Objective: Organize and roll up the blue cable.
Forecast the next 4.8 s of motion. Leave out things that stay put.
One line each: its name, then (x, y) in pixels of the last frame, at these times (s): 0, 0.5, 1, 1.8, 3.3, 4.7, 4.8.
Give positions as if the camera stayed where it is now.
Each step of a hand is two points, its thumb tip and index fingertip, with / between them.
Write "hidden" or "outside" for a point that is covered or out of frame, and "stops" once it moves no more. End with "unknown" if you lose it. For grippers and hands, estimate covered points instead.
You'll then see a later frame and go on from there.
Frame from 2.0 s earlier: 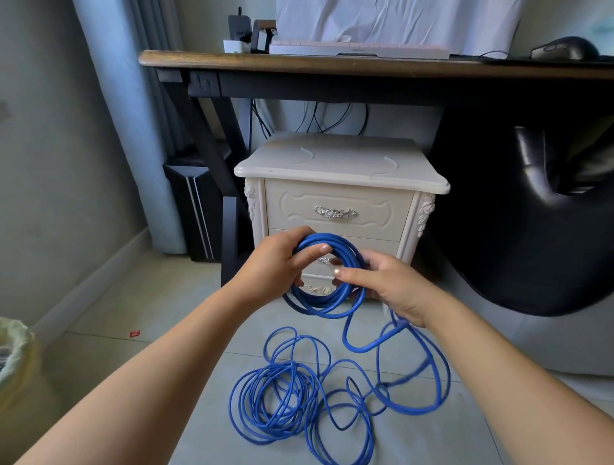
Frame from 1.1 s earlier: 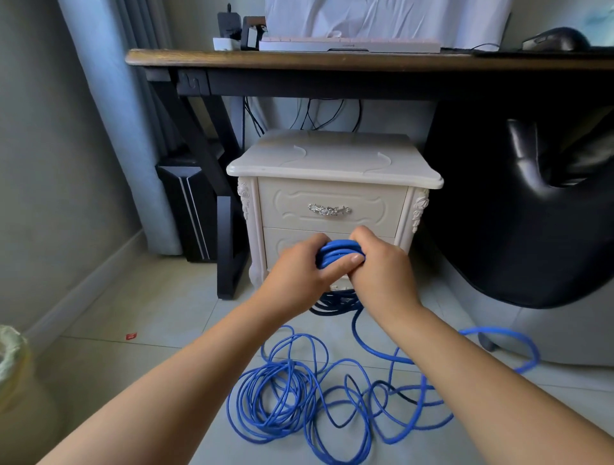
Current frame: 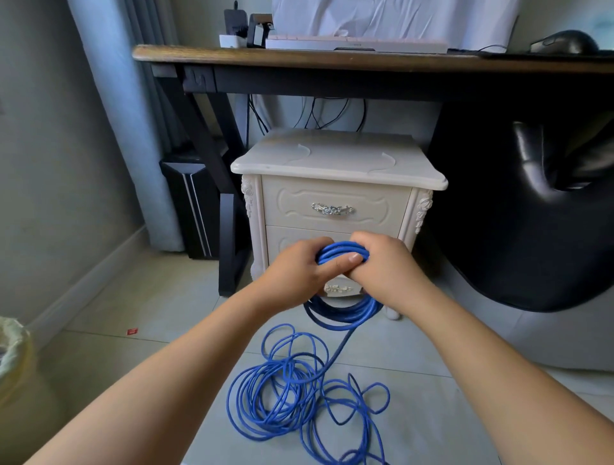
blue cable: (342, 285) (330, 242) (360, 261) (336, 259) (349, 252) (336, 253) (338, 253)
left hand: (356, 254)/(339, 267) (299, 207)/(305, 241) (346, 240)/(342, 230) (314, 214)/(312, 244) (305, 217)/(324, 254) (314, 217)/(325, 228) (321, 219)/(329, 230)
right hand: (347, 260)/(355, 263) (330, 251)/(338, 250) (371, 240)/(372, 234) (342, 243)/(349, 240) (356, 255)/(359, 251) (345, 251)/(345, 244) (351, 248)/(350, 242)

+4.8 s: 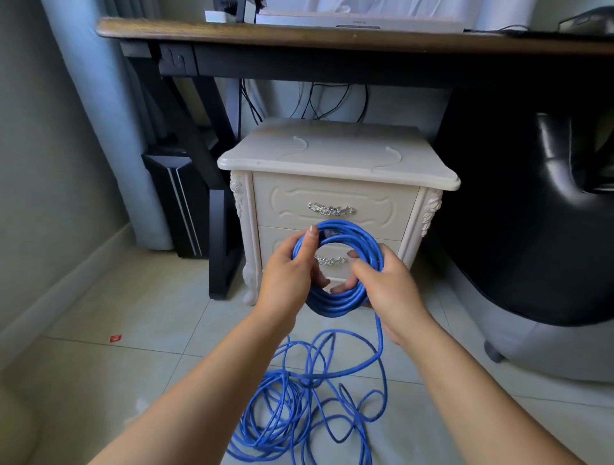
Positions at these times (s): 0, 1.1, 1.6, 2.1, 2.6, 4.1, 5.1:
blue cable: (338, 268) (333, 267) (332, 265) (339, 275) (349, 290) (345, 317) (350, 286)
left hand: (317, 229)/(327, 241) (309, 252)/(307, 254) (307, 241)/(307, 244) (318, 251)/(318, 257) (358, 274)/(345, 264) (360, 284)/(346, 289) (343, 252)/(346, 275)
right hand: (353, 262)/(351, 255) (331, 271)/(346, 264) (340, 260)/(385, 194) (352, 260)/(362, 249) (362, 269)/(355, 256) (347, 295)/(343, 275) (357, 273)/(356, 257)

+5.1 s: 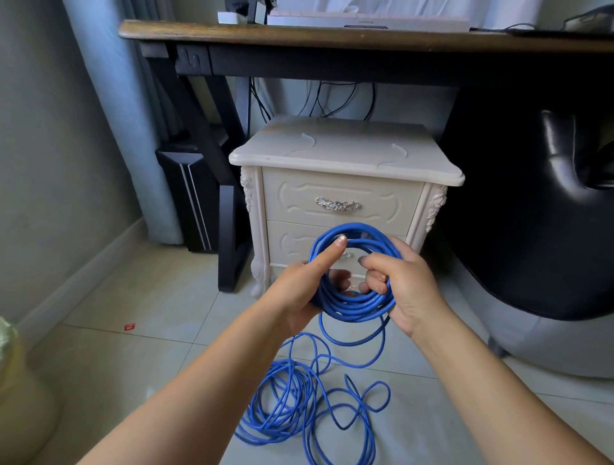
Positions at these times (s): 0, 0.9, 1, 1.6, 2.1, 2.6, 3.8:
blue cable: (355, 273) (339, 276) (339, 280) (339, 257) (347, 309) (337, 262) (337, 280)
left hand: (349, 240)/(352, 263) (340, 243)/(337, 250) (339, 247)/(338, 253) (326, 223)/(320, 240) (364, 286)/(346, 267) (319, 222)/(315, 243) (323, 253)/(331, 240)
right hand: (362, 261)/(361, 246) (374, 252)/(359, 257) (383, 248)/(362, 251) (338, 261)/(346, 237) (352, 285)/(344, 238) (344, 264)/(349, 255) (338, 267)/(338, 262)

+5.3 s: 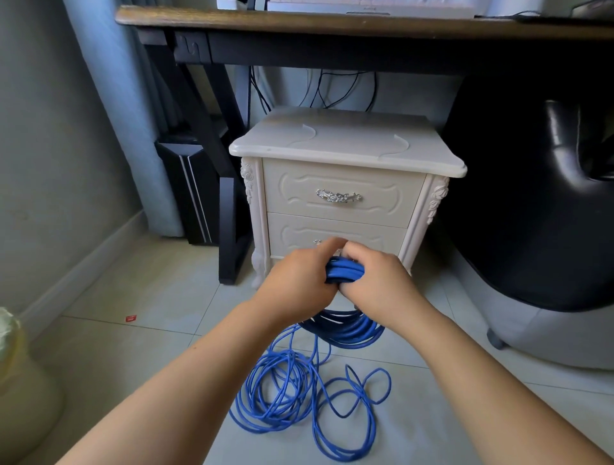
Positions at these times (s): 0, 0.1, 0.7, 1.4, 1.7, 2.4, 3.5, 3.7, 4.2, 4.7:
blue cable: (343, 305) (343, 302) (336, 255) (339, 297) (341, 276) (355, 256) (336, 260) (347, 262) (341, 287) (336, 270)
left hand: (329, 273)/(351, 246) (326, 268)/(347, 256) (311, 249)/(316, 244) (335, 280)/(338, 262) (331, 252)/(327, 253) (341, 256)/(337, 262) (317, 244)/(317, 239) (333, 250)/(331, 251) (333, 281)/(344, 247) (317, 243)/(320, 241)
right hand: (345, 279)/(344, 271) (341, 277)/(343, 263) (337, 273)/(346, 262) (345, 275)/(350, 266) (345, 262)/(352, 250) (364, 260)/(369, 248) (338, 262)/(351, 242) (352, 263)/(360, 255) (348, 281)/(343, 267) (336, 278)/(347, 256)

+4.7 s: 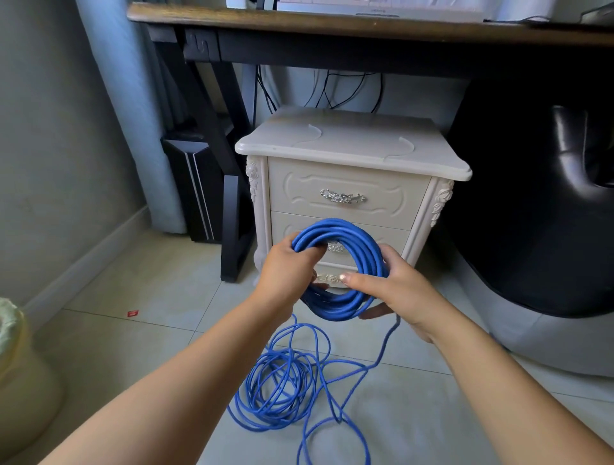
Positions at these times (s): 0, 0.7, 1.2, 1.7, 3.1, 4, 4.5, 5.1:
blue cable: (341, 269) (345, 284) (342, 289) (340, 265) (340, 264) (343, 290) (338, 256) (350, 282)
left hand: (322, 243)/(325, 241) (337, 270)/(336, 223) (331, 263)/(334, 255) (322, 253)/(322, 248) (314, 254)/(317, 246) (331, 278)/(341, 261) (323, 237)/(319, 237) (342, 277)/(345, 228)
right hand: (340, 278)/(352, 257) (356, 279)/(348, 261) (341, 273)/(351, 248) (339, 266)/(356, 241) (338, 275)/(354, 249) (345, 280)/(344, 263) (342, 270)/(352, 264) (363, 277)/(356, 265)

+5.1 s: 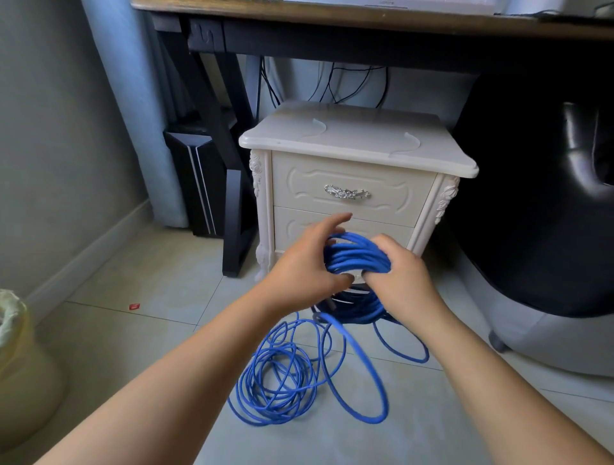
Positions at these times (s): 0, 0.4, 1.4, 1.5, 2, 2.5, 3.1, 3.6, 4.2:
blue cable: (355, 278) (356, 268) (397, 258) (389, 265) (361, 307) (356, 294) (370, 261) (354, 253) (325, 264)
left hand: (347, 273)/(351, 224) (346, 240)/(335, 244) (349, 284)/(345, 279) (348, 276)/(341, 264) (352, 256)/(323, 270) (313, 233)/(319, 238) (391, 274)/(374, 266) (337, 244)/(336, 231) (313, 254)/(310, 249)
right hand: (368, 273)/(361, 261) (359, 266)/(364, 244) (418, 252)/(419, 242) (416, 255)/(412, 245) (379, 283)/(369, 273) (365, 292)/(366, 286) (375, 271)/(369, 261) (380, 244)/(348, 254) (385, 279)/(390, 277)

